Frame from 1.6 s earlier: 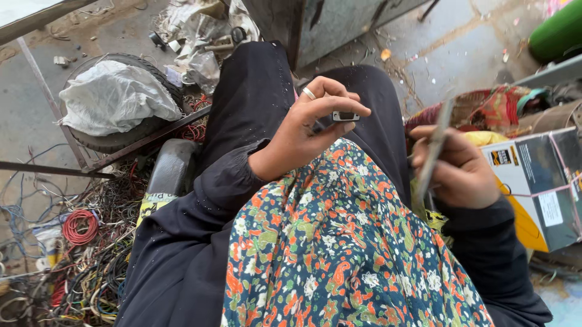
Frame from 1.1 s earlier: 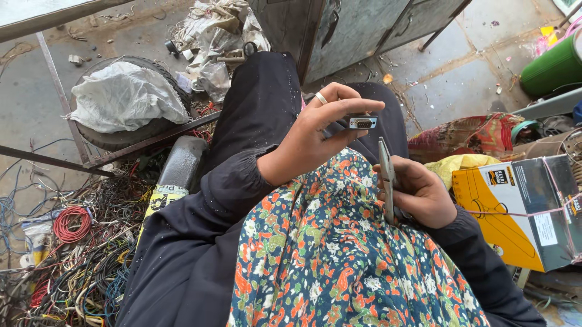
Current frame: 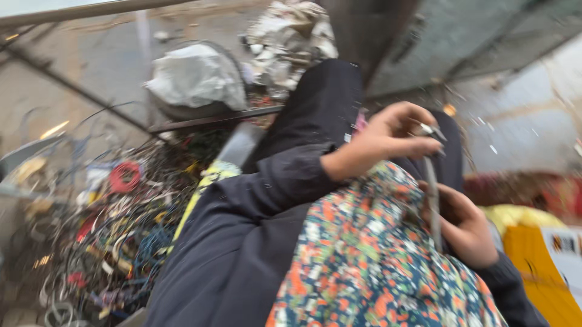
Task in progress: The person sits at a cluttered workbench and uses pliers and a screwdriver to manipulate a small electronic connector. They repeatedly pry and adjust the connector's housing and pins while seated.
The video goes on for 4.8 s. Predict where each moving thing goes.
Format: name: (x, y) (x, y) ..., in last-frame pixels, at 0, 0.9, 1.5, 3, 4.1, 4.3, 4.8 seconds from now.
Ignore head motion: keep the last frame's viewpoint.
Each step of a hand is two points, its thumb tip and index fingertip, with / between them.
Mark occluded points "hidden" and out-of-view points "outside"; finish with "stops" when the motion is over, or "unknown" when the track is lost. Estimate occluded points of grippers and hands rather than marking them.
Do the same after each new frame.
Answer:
small black and metal VGA connector: (427, 133) (433, 140) (430, 139) (421, 141) (404, 127) (403, 131) (368, 63)
silver long-nose pliers: (433, 200) (442, 178) (430, 184) (418, 180) (412, 165) (410, 172) (434, 172)
left hand: (430, 144)/(434, 123) (441, 155)/(457, 128) (423, 151)/(437, 126) (415, 141)/(435, 134) (406, 130)/(405, 122) (403, 135)/(403, 126) (331, 54)/(346, 52)
right hand: (428, 216)/(424, 187) (443, 208)/(426, 185) (431, 201)/(408, 179) (420, 197)/(390, 197) (415, 180)/(413, 180) (404, 196)/(395, 203) (429, 190)/(425, 188)

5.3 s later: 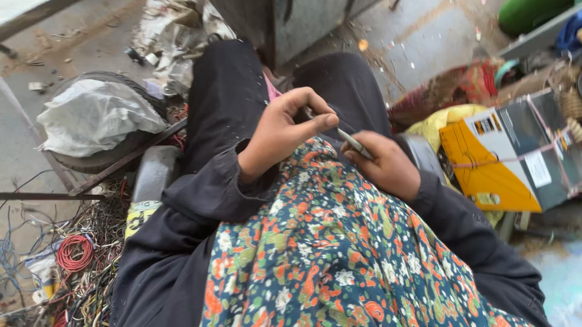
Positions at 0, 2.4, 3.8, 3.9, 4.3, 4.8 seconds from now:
small black and metal VGA connector: (307, 114) hidden (157, 137) (176, 138) (216, 120) (160, 88)
silver long-nose pliers: (351, 142) (369, 101) (299, 94) (296, 108) (283, 127) (255, 61)
right hand: (346, 154)/(344, 148) (359, 104)/(358, 106) (305, 108)/(290, 94) (303, 122)/(288, 111) (295, 142)/(276, 130) (264, 71)/(246, 56)

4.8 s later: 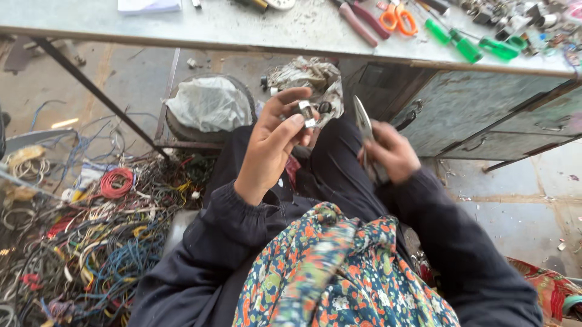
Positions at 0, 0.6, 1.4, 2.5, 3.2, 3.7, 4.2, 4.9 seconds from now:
small black and metal VGA connector: (305, 114) (285, 109) (271, 134) (314, 148) (295, 148) (319, 154) (321, 158) (320, 173)
silver long-nose pliers: (366, 132) (342, 32) stops
small green-handled screwdriver: (433, 27) (433, 27) (442, 54) (363, 171) (362, 180) (366, 186) (372, 188) (369, 196)
left hand: (299, 119)/(307, 93) (282, 112)/(285, 92) (276, 106)/(278, 113) (339, 149)/(340, 144) (292, 125)/(306, 126) (309, 142)/(320, 132) (319, 150)/(329, 147) (318, 146)/(323, 164)
right hand: (366, 142)/(360, 124) (360, 21)/(370, 16) (445, 67)/(456, 52) (371, 179)/(352, 170) (369, 189)/(358, 177) (368, 197)/(360, 169) (374, 203)/(363, 172) (370, 208)/(358, 178)

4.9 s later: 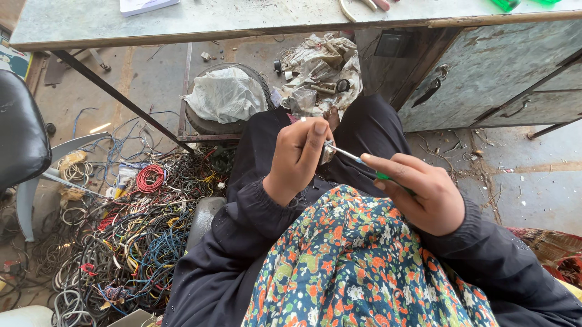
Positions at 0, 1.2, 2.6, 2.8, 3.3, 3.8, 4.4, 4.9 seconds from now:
small black and metal VGA connector: (326, 152) (324, 144) hidden hidden hidden (301, 117) (345, 121) (350, 126)
small green-handled screwdriver: (376, 172) (363, 160) (397, 141) (387, 143) (386, 141) (394, 163) (403, 157) (411, 160)
left hand: (321, 123)/(330, 143) (313, 108)/(328, 138) outside/(286, 310) outside/(293, 307) (248, 321)/(283, 292) (275, 93)/(311, 90) (337, 130)/(344, 97) (348, 137)/(357, 110)
right hand: (383, 185)/(367, 154) (367, 171)/(358, 147) (393, 148)/(391, 128) (384, 148)/(384, 131) (379, 145)/(381, 127) (391, 167)/(389, 143) (400, 166)/(398, 136) (412, 172)/(405, 140)

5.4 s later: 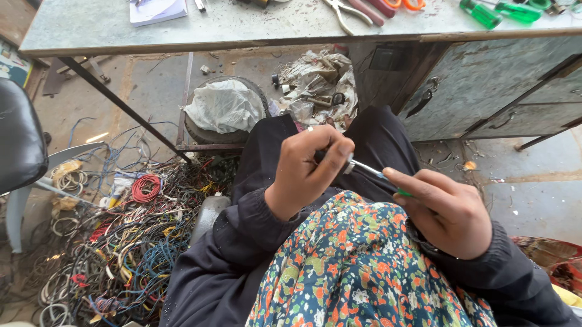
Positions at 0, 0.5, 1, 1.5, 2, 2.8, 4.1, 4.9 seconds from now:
small black and metal VGA connector: (340, 162) (334, 172) (333, 167) (335, 167) (356, 164) (348, 168) (356, 169) (345, 159)
small green-handled screwdriver: (393, 183) (381, 188) (377, 185) (373, 184) (392, 176) (391, 183) (393, 178) (395, 199)
left hand: (347, 143)/(344, 153) (334, 132)/(337, 160) (335, 130)/(333, 159) (338, 131)/(333, 161) (347, 140)/(362, 152) (380, 166)/(351, 166) (370, 169)/(360, 166) (376, 166)/(351, 168)
right hand: (403, 201)/(390, 170) (386, 203)/(378, 175) (380, 198)/(372, 171) (372, 192)/(371, 169) (392, 182)/(392, 162) (387, 193)/(387, 168) (404, 196)/(399, 173) (402, 214)/(389, 184)

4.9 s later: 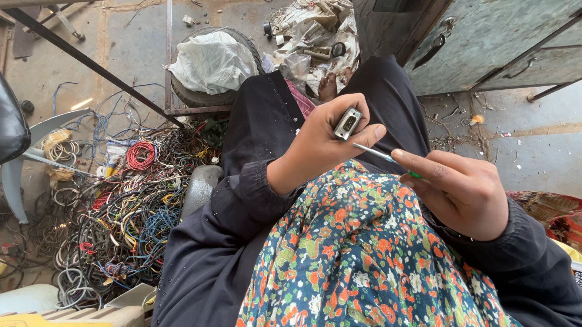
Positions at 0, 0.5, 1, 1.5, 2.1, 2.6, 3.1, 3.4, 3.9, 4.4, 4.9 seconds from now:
small black and metal VGA connector: (346, 124) (357, 120) (357, 118) (362, 121) (360, 120) (360, 124) (357, 134) (360, 142) (339, 123) (353, 126) (342, 117)
small green-handled screwdriver: (404, 167) (407, 163) (404, 158) (417, 153) (422, 154) (416, 162) (406, 167) (394, 168) (381, 159) (397, 164) (385, 152)
left hand: (383, 131)/(354, 134) (385, 138)/(367, 131) (380, 122)/(363, 110) (375, 148)/(375, 120) (376, 137)/(375, 121) (348, 120)/(373, 126) (356, 126)/(368, 139) (359, 120)/(362, 141) (325, 99)/(348, 126) (350, 100)/(358, 124) (336, 91)/(350, 119)
right hand: (411, 183)/(398, 151) (412, 179)/(403, 147) (414, 178)/(405, 146) (428, 175)/(416, 144) (421, 174)/(413, 141) (420, 181)/(411, 145) (421, 190)/(405, 154) (418, 198)/(400, 160) (384, 180)/(376, 148) (397, 181)/(385, 148) (387, 171)/(376, 139)

